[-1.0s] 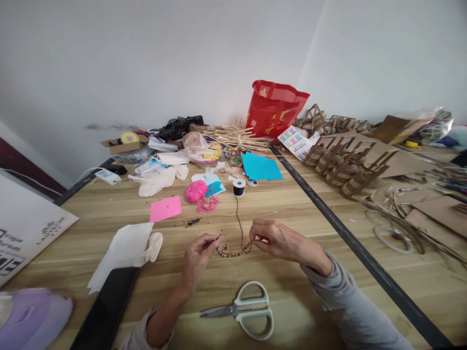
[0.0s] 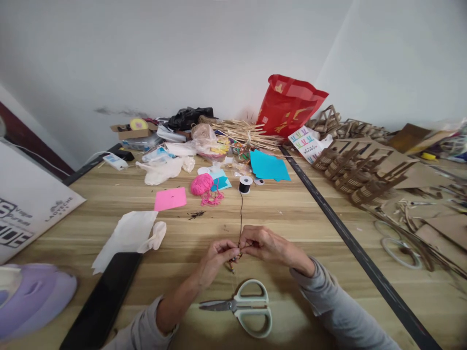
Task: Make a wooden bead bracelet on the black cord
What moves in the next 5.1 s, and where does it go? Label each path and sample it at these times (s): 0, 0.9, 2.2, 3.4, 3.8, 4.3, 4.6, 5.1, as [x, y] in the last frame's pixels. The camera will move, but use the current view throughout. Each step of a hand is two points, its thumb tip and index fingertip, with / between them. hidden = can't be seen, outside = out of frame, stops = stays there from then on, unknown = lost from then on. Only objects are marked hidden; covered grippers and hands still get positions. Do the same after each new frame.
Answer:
wooden bead bracelet on black cord: [232, 265] [228, 258] [225, 268] [236, 244] [240, 256] [240, 260] stops
left hand: [241, 251]/[238, 257] [245, 259]/[239, 264] [240, 250]/[236, 254] [219, 232]/[216, 236] [231, 242]/[227, 245] [236, 248]/[229, 252] [237, 250]/[231, 253] [237, 248]/[233, 254]
right hand: [241, 250]/[241, 251] [262, 233]/[262, 239] [242, 250]/[239, 255] [268, 234]/[267, 239] [262, 244]/[260, 252] [259, 250]/[257, 256] [257, 247]/[254, 254] [254, 249]/[251, 255]

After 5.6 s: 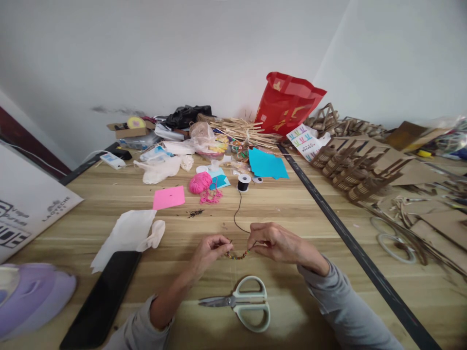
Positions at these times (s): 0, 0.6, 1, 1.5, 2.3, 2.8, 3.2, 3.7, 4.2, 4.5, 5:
wooden bead bracelet on black cord: [237, 258] [226, 268] [230, 266] [231, 267] [228, 266] [225, 264] [225, 266] [233, 265] [239, 264] [239, 255] [240, 257]
left hand: [235, 246]/[233, 250] [240, 256]/[235, 264] [238, 257]/[235, 267] [241, 258]/[236, 268] [239, 251]/[234, 260] [236, 247]/[234, 254] [237, 253]/[231, 254] [240, 263]/[231, 262] [235, 259]/[240, 266] [234, 256]/[241, 261] [234, 254]/[239, 258]
right hand: [252, 247]/[248, 252] [240, 256]/[239, 260] [238, 254]/[239, 259] [235, 253]/[234, 255] [237, 250]/[236, 254] [237, 249]/[237, 253] [237, 257]/[236, 260] [236, 253]/[232, 253] [239, 260]/[239, 261] [239, 252]/[233, 255] [238, 250]/[235, 250]

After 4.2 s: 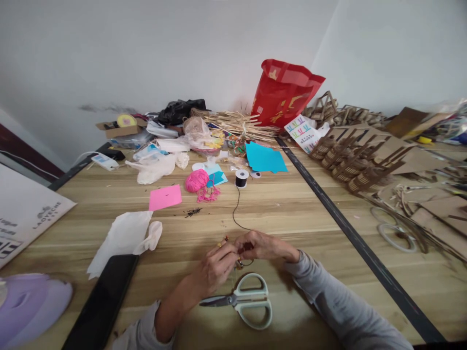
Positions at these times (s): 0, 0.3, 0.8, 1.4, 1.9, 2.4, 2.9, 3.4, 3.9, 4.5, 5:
wooden bead bracelet on black cord: [239, 263] [238, 254] [239, 256] [237, 254] [238, 251] [236, 251] [234, 255] [236, 258] [226, 258] [223, 255] [228, 258]
left hand: [234, 258]/[240, 265] [233, 255]/[240, 260] [233, 254]/[238, 257] [231, 252]/[236, 258] [231, 253]/[235, 259] [231, 251]/[234, 255] [232, 253]/[235, 257] [234, 257]/[237, 261] [233, 253]/[235, 257] stops
right hand: [239, 259]/[238, 260] [238, 252]/[232, 254] [237, 250]/[234, 249] [238, 249]/[234, 248] [237, 245]/[238, 248] [241, 241]/[239, 244] [238, 249]/[239, 254] [235, 250]/[239, 257] [238, 246]/[239, 250] [235, 250]/[236, 254] [232, 252]/[233, 254]

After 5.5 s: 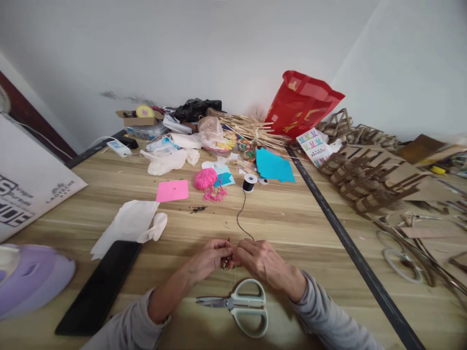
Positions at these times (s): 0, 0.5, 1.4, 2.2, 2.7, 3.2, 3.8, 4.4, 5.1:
right hand: [236, 259]/[238, 263] [236, 260]/[236, 264] [236, 258]/[236, 263] [238, 253]/[236, 255] [241, 251]/[240, 257] [238, 250]/[237, 256] [239, 251]/[238, 256] [239, 251]/[238, 257] [245, 251]/[247, 257]

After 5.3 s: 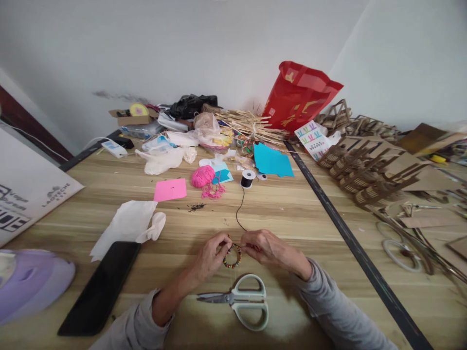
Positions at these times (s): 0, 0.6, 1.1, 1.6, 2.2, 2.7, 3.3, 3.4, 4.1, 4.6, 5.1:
wooden bead bracelet on black cord: [232, 258] [231, 260] [231, 262] [235, 265] [234, 261] [234, 261] [235, 265] [235, 266] [235, 269] [235, 258] [234, 258]
left hand: [232, 243]/[232, 250] [237, 245]/[235, 249] [236, 249]/[232, 254] [230, 249]/[230, 256] [234, 245]/[231, 251] [237, 243]/[233, 249] [239, 254]/[237, 253] [237, 257]/[236, 256] [235, 257]/[235, 256] [244, 253]/[240, 249] [239, 249]/[236, 248]
right hand: [245, 249]/[247, 255] [241, 250]/[241, 255] [240, 251]/[241, 256] [240, 252]/[239, 261] [243, 245]/[246, 251] [240, 248]/[236, 252] [241, 251]/[244, 257] [241, 252]/[243, 260] [240, 253]/[244, 262] [243, 243]/[243, 249] [245, 246]/[245, 250]

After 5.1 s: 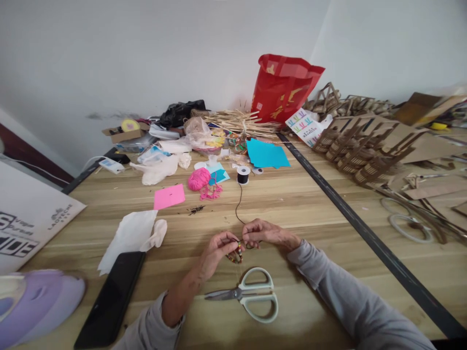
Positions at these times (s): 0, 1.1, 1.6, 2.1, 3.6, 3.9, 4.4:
wooden bead bracelet on black cord: [236, 254] [232, 261] [232, 260] [233, 259] [224, 250] stops
left hand: [239, 244]/[237, 244] [242, 249]/[239, 249] [242, 247]/[239, 250] [240, 248]/[237, 250] [230, 238]/[231, 238] [231, 235]/[230, 244] [231, 239]/[230, 250]
right hand: [244, 241]/[246, 245] [241, 245]/[237, 249] [240, 243]/[238, 246] [240, 244]/[240, 249] [237, 239]/[237, 236] [230, 242]/[235, 250] [234, 249]/[237, 261]

